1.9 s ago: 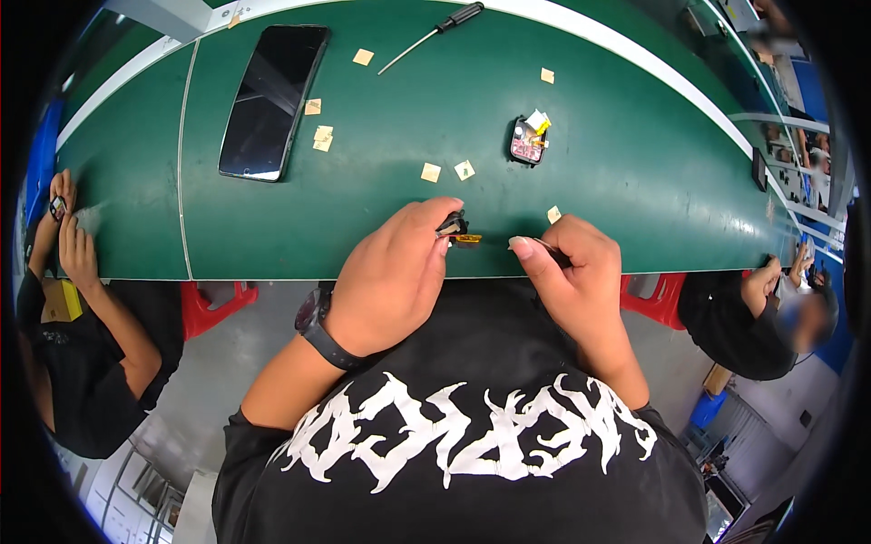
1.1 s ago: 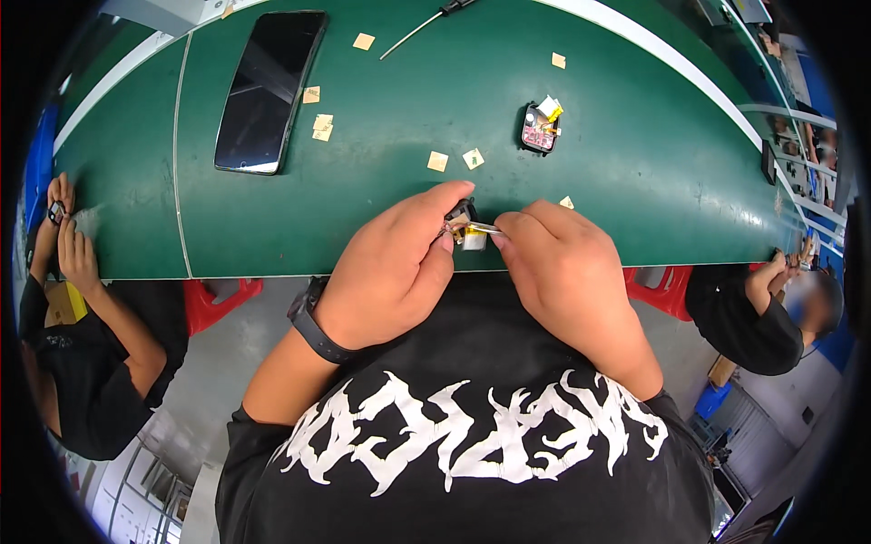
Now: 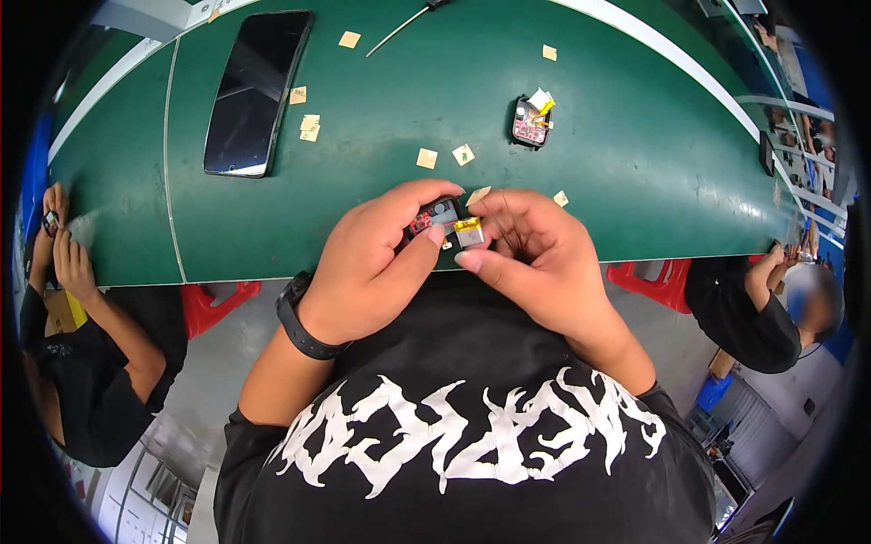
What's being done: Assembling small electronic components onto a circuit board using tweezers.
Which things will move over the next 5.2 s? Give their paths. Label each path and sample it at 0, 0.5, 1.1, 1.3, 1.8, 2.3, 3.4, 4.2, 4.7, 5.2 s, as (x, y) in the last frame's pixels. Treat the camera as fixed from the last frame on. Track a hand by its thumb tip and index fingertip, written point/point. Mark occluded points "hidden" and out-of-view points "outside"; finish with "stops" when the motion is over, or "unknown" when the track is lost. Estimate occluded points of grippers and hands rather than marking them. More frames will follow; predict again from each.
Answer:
metal tweezers: (512, 234) (506, 235) (495, 239) (497, 239) (478, 216) (512, 237) (575, 156) (537, 187) (493, 255) (523, 234)
black smartwatch case with battery: (438, 219) (434, 219) (436, 223) (432, 225) (425, 236) (432, 261) (114, 215) (110, 201) stops
black smartwatch case with battery: (531, 121) (531, 121) (531, 121) (531, 121) (531, 121) (531, 121) (531, 121) (494, 171) (429, 217) (446, 216)
small square of adhesive backing paper: (478, 196) (478, 209) (454, 219) (454, 211) (455, 190) (488, 223) (554, 131) (533, 115) stops
left hand: (433, 227)/(452, 184) (432, 228)/(443, 200) (431, 235)/(438, 201) (427, 240)/(438, 201) (426, 252)/(442, 207) (432, 282)/(429, 223) (110, 223)/(109, 210) (458, 218)/(450, 149) (444, 243)/(452, 167) (454, 224)/(470, 188)
right hand: (467, 261)/(469, 210) (470, 240)/(474, 225) (459, 241)/(458, 231) (455, 243)/(461, 231) (438, 235)/(454, 235) (456, 262)/(485, 272) (537, 162)/(561, 120) (488, 200)/(513, 147) (470, 259)/(462, 233) (493, 242)/(522, 229)

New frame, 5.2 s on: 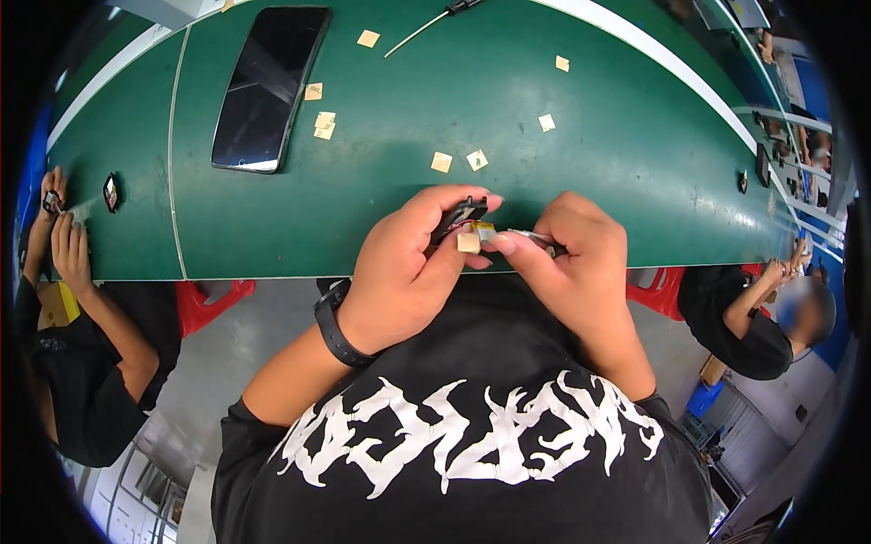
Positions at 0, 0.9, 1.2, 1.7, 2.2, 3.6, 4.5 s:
metal tweezers: (531, 239) (494, 230) (533, 252) (541, 225) (503, 229) (535, 256) (524, 244)
left hand: (465, 228)/(481, 193) (464, 234)/(481, 199) (464, 240)/(482, 206) (462, 250)/(485, 207) (456, 256)/(491, 209) (463, 244)/(485, 211) (452, 246)/(484, 211)
right hand: (502, 247)/(530, 235) (512, 245)/(507, 226) (510, 245)/(509, 253) (555, 247)/(544, 216) (553, 252)/(530, 227) (500, 256)/(509, 238) (477, 244)/(477, 232)

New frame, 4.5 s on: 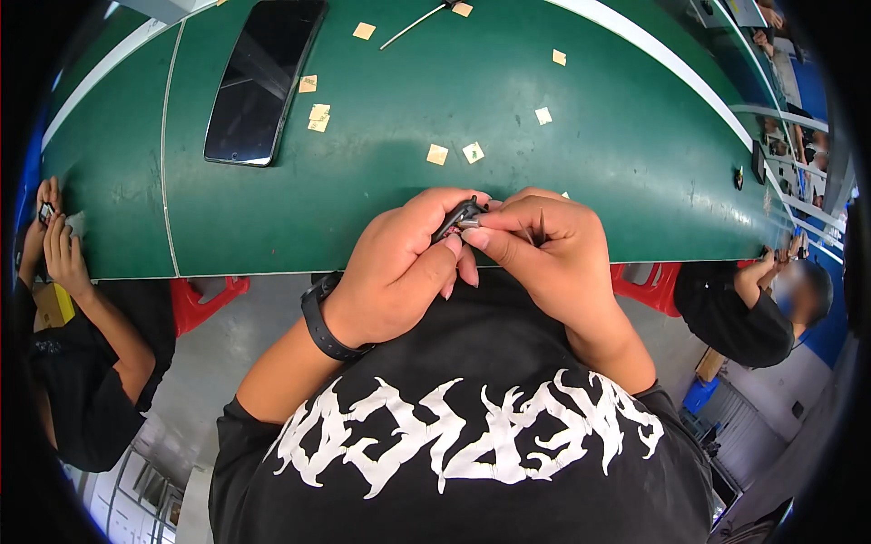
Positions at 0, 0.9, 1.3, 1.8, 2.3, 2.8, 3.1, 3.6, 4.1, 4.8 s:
metal tweezers: (524, 237) (497, 194) (505, 201) (507, 187) (511, 185) (501, 177) (493, 170) (672, 171) (742, 185) (596, 174)
black smartwatch case with battery: (459, 219) (455, 229) (431, 214) (433, 200) (437, 207) (348, 220) (272, 210) (124, 214) (102, 236) (77, 214)
black smartwatch case with battery: (739, 177) (739, 177) (739, 177) (739, 177) (739, 177) (739, 177) (739, 177) (739, 177) (743, 182) (569, 183)
left hand: (451, 238)/(483, 203) (439, 247)/(475, 212) (424, 206)/(450, 192) (428, 207)/(452, 187) (448, 233)/(466, 193) (400, 252)/(426, 203) (353, 242)/(400, 204) (122, 221)/(121, 205) (105, 235)/(97, 231) (521, 227)/(542, 142)
right hand: (477, 237)/(477, 225) (450, 233)/(469, 217) (477, 216)/(461, 201) (481, 210)/(465, 203) (487, 203)/(469, 197) (478, 191)/(464, 198) (471, 184)/(459, 191) (654, 158)/(659, 149) (733, 172)/(740, 182) (538, 213)/(563, 170)

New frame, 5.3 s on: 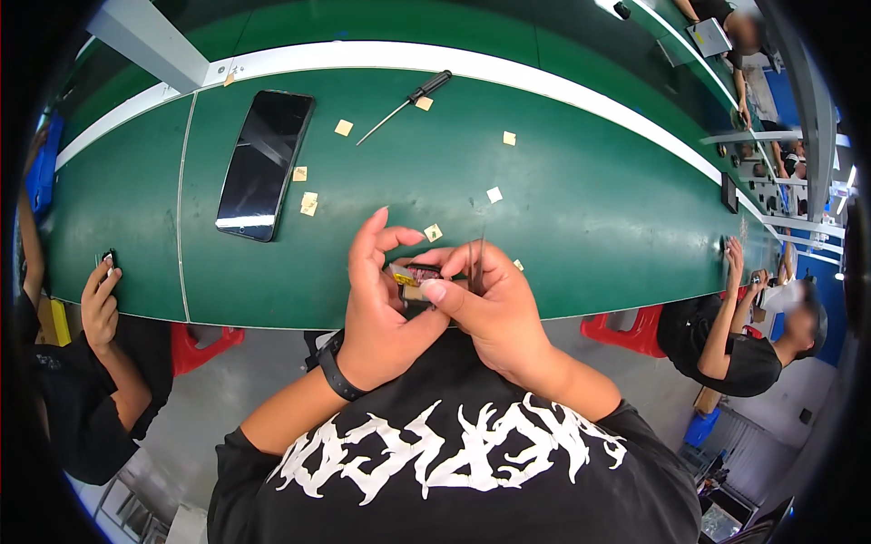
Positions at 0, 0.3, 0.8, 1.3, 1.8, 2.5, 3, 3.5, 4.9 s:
metal tweezers: (475, 267) (474, 287) (482, 284) (473, 286) (451, 288) (449, 300) (447, 319) (475, 293) (451, 258)
black smartwatch case with battery: (418, 282) (393, 281) (413, 300) (419, 303) (424, 291) (421, 295) (414, 289) (408, 288) (396, 287)
small square of adhesive backing paper: hidden hidden hidden hidden (433, 286) hidden hidden (449, 265) (440, 224)
left hand: (442, 299)/(382, 207) (410, 275)/(405, 219) (405, 305)/(414, 256) (406, 311)/(420, 294) (425, 304)/(424, 296) (416, 299)/(420, 304) (413, 294)/(426, 303) (411, 292)/(417, 301) (407, 304)/(416, 289)
right hand: (429, 285)/(448, 275) (433, 301)/(442, 287) (451, 286)/(446, 282) (459, 299)/(454, 295) (461, 302)/(466, 295) (458, 311)/(458, 306) (439, 324)/(436, 290) (442, 300)/(446, 293) (416, 282)/(426, 269)

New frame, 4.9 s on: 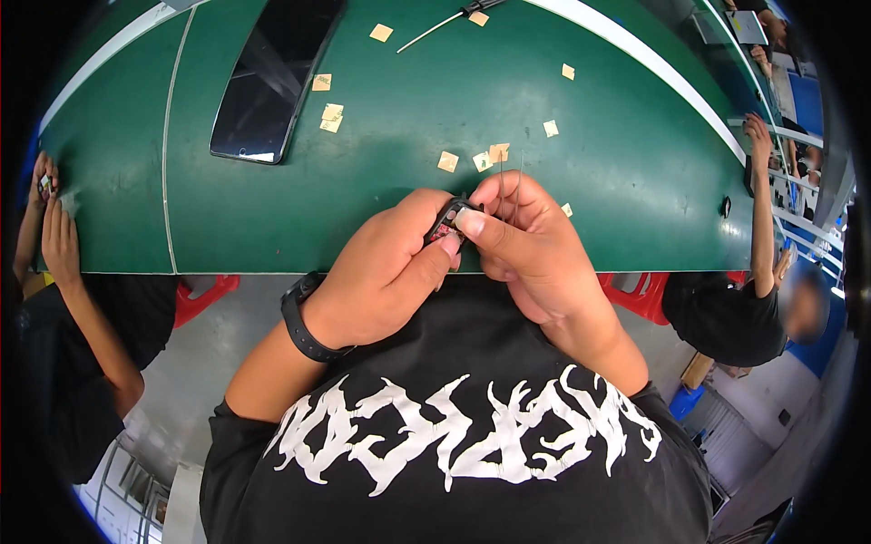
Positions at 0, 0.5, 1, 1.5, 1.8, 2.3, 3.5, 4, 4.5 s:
metal tweezers: (508, 193) (512, 191) (507, 185) (518, 175) (521, 190) (519, 265) (534, 196) (541, 194) (540, 192)
black smartwatch case with battery: (452, 222) (454, 217) (452, 221) (441, 226) (448, 232) (466, 254) (137, 198) (131, 192) (110, 166)
small square of adhesive backing paper: (498, 152) (495, 147) (494, 149) (504, 140) (515, 156) (485, 265) (517, 180) (522, 179) (515, 174)
left hand: (452, 245)/(460, 227) (451, 238)/(461, 214) (448, 239)/(460, 226) (455, 221)/(446, 244) (453, 229)/(452, 250) (446, 240)/(461, 267) (120, 190)/(135, 187) (149, 154)/(119, 71) (383, 267)/(399, 192)
right hand: (465, 218)/(475, 203) (470, 208)/(472, 196) (475, 206)/(471, 209) (506, 183)/(484, 196) (504, 203)/(488, 207) (503, 260)/(500, 249) (511, 193)/(514, 200) stops

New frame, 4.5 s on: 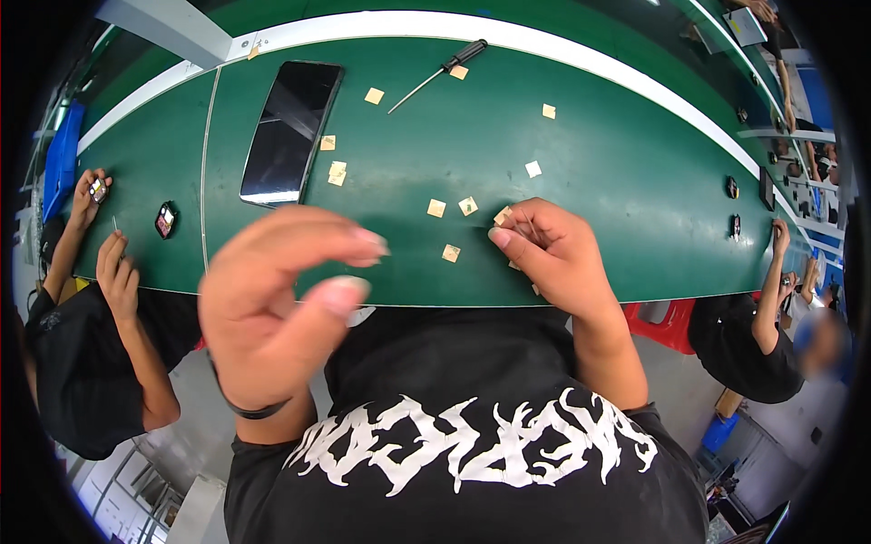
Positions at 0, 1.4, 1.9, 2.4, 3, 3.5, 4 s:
metal tweezers: (527, 231) (523, 233) (511, 240) (525, 241) (740, 231) (705, 174) (653, 160)
black smartwatch case with battery: (735, 227) (735, 227) (735, 227) (735, 227) (744, 230) (708, 178) (567, 177)
small square of adhesive backing paper: (502, 216) (497, 214) (480, 224) (494, 225) hidden hidden hidden
right hand: (497, 235)/(503, 236) (490, 235)/(496, 232) (485, 244)/(490, 238) (500, 244)/(506, 241) (740, 219)/(742, 231) (697, 168)/(705, 177) (635, 152)/(654, 137)

